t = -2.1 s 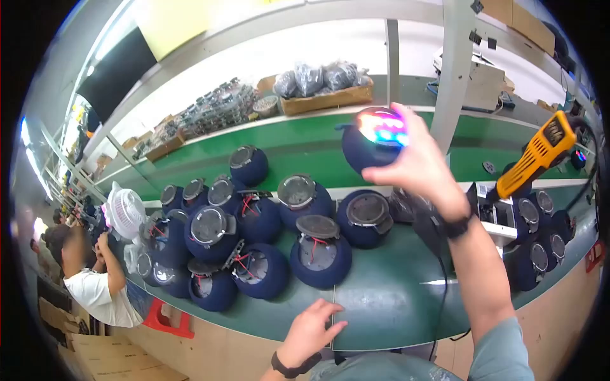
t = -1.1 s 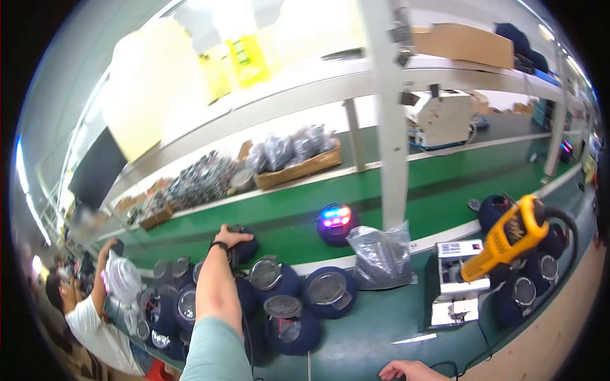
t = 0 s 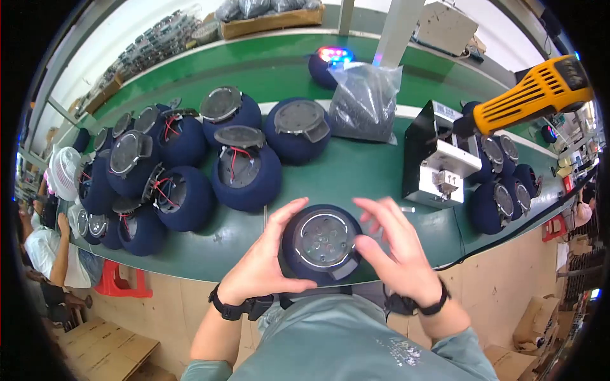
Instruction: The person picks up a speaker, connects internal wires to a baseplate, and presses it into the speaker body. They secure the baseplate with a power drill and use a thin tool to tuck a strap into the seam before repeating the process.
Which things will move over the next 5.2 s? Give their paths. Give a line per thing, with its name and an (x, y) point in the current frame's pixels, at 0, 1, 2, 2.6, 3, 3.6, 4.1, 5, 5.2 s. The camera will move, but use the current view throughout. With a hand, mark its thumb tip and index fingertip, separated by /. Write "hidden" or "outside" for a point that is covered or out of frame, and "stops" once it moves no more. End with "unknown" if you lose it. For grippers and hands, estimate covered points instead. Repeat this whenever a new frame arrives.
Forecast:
round dark baseplate: (324, 240) (324, 249) (335, 279) (351, 238) (344, 245) (347, 223) (351, 227) (335, 241) (329, 237)
left hand: (316, 293)/(306, 206) (306, 244)/(317, 210) (315, 223)/(312, 203) (330, 245)/(334, 228) (321, 250)/(329, 238) (315, 267)/(317, 265) (318, 269)/(324, 263) (299, 259)/(297, 248) (296, 263)/(296, 246)
right hand: (356, 238)/(363, 210) (346, 245)/(342, 210) (343, 321)/(333, 263) (362, 279)/(342, 207) (340, 279)/(341, 224) (346, 248)/(347, 198) (345, 251)/(357, 200) (336, 278)/(334, 225) (330, 276)/(323, 226)

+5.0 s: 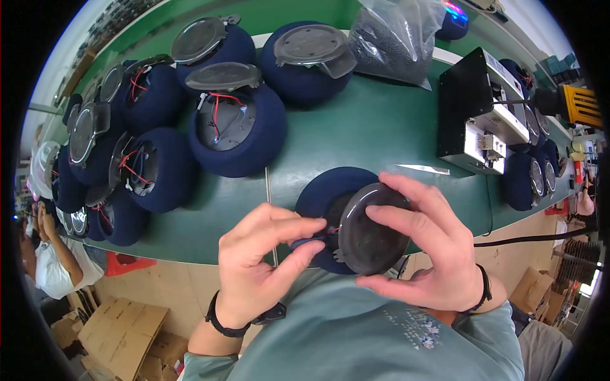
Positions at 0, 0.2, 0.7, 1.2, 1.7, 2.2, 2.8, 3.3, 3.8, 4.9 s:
navy round speaker: (341, 219) (341, 219) (341, 219) (337, 219) (342, 217) (349, 216) (348, 221) (350, 221) (352, 221) (378, 215)
round dark baseplate: (374, 230) (363, 222) (357, 227) (354, 228) (350, 224) (354, 226) (357, 233) (357, 233) (359, 234) (376, 226)
yellow power drill: (577, 103) (577, 103) (577, 103) (577, 103) (577, 103) (577, 103) (577, 103) (577, 103) (577, 103) (585, 169)
left hand: (319, 249)/(316, 236) (314, 254)/(315, 233) (305, 251)/(303, 233) (325, 271)/(315, 206) (350, 274)/(336, 198) (353, 280)/(352, 190) (350, 285)/(363, 194) (354, 283)/(363, 194) (354, 278)/(368, 199) (379, 273)/(371, 192)
right hand: (369, 275)/(375, 209) (360, 270)/(357, 209) (368, 278)/(352, 223) (358, 279)/(347, 230) (369, 265)/(361, 195) (373, 269)/(370, 201) (373, 281)/(373, 197) (372, 284)/(373, 197) (371, 283)/(379, 203) (581, 144)/(574, 124)

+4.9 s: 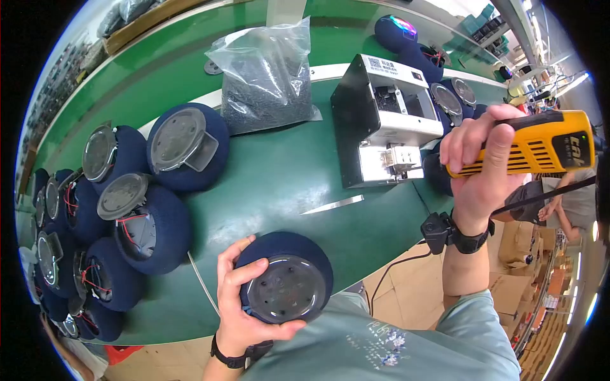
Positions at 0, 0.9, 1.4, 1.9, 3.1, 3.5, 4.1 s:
navy round speaker: (284, 277) (277, 276) (272, 278) (270, 277) (279, 278) (272, 279) (269, 280)
yellow power drill: (522, 145) (466, 287) (408, 318) (406, 319) (497, 99) (470, 301) (445, 326)
left hand: (306, 323)/(266, 263) (305, 327)/(267, 264) (298, 321)/(268, 262) (296, 320)/(266, 261) (303, 322)/(267, 260) (298, 320)/(267, 261) (294, 320)/(262, 263)
right hand: (506, 128)/(491, 102) (508, 284)/(495, 204) outside/(326, 335) outside/(322, 346) (448, 87)/(441, 83) outside/(272, 377) outside

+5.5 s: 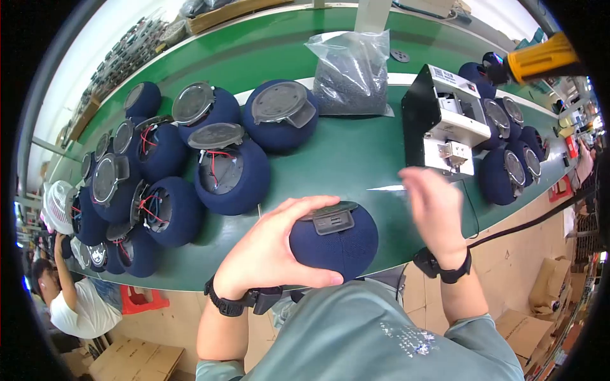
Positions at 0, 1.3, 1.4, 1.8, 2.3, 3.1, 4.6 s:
navy round speaker: (334, 240) (326, 244) (327, 244) (322, 243) (339, 232) (346, 232) (340, 228)
round dark baseplate: (331, 212) (326, 219) (327, 219) (320, 218) (341, 234) stops
yellow power drill: (541, 60) (541, 60) (541, 60) (541, 60) (541, 60) (499, 60) (544, 118)
thin metal tweezers: (387, 188) (385, 272) (383, 271) (399, 223) (407, 189) stops
left hand: (332, 283)/(333, 201) (334, 289)/(339, 221) (333, 287)/(339, 222) (329, 287)/(331, 220) (349, 278)/(355, 254) (351, 272)/(334, 203) (348, 274)/(333, 209)
right hand: (411, 189)/(407, 175) (356, 260)/(349, 255) (356, 258)/(347, 251) (416, 228)/(420, 233) (355, 266)/(345, 195) (531, 15)/(502, 1) (499, 91)/(493, 82)

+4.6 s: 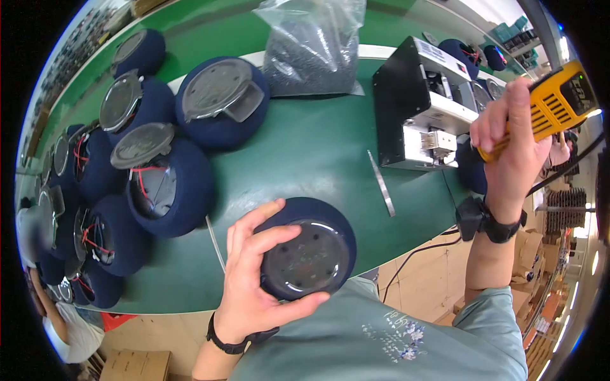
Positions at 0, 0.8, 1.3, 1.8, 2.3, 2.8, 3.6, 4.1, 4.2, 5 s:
navy round speaker: (305, 248) (302, 249) (301, 249) (301, 251) (307, 249) (305, 248) (297, 252) (281, 263) (276, 274) (211, 336)
round dark baseplate: (306, 259) (310, 258) (312, 257) (305, 260) (308, 259) (309, 256) (309, 255) (296, 266) (288, 275) (227, 371)
yellow power drill: (539, 112) (217, 359) (174, 336) (515, 317) (560, 145) (547, 184) outside hidden hidden hidden
left hand: (319, 297)/(293, 230) (315, 294)/(291, 230) (315, 293)/(288, 227) (318, 294)/(289, 232) (324, 295)/(291, 237) (318, 293)/(309, 258) (312, 291)/(306, 263) (317, 294)/(305, 258) (319, 296)/(306, 259) (207, 269)/(177, 252)
right hand: (519, 88)/(509, 73) outside outside/(279, 373) unknown

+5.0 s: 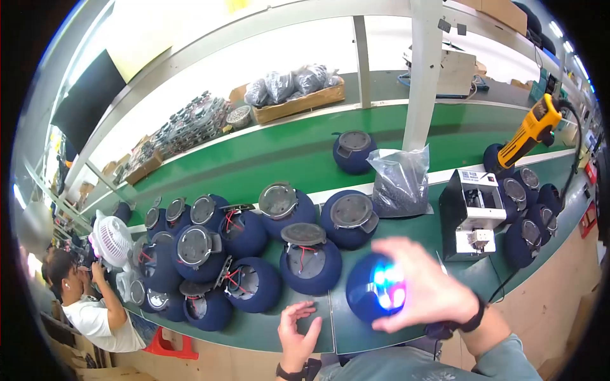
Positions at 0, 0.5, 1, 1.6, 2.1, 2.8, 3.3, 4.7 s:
navy round speaker: (377, 289) (297, 161) (306, 161) stops
navy round speaker: (311, 265) (311, 265) (311, 265) (311, 265) (359, 305) (379, 323) (390, 314) (393, 301)
round dark baseplate: (389, 285) (289, 151) (303, 151) stops
round dark baseplate: (303, 234) (303, 234) (303, 234) (303, 234) (347, 280) (373, 300) (370, 303) (403, 316)
left hand: (320, 319)/(303, 304) (315, 313)/(305, 302) (319, 314)/(312, 306) (312, 294)/(273, 262) (375, 334)/(331, 281) (368, 360)/(364, 295) (391, 349)/(358, 304) (392, 311)/(391, 275)
right hand: (379, 322)/(378, 246) (289, 177)/(292, 142) (370, 156)/(374, 148) (377, 152)/(379, 140) (383, 143)/(381, 134) (358, 137)/(366, 123) (409, 313)/(400, 282) (417, 319)/(423, 309)

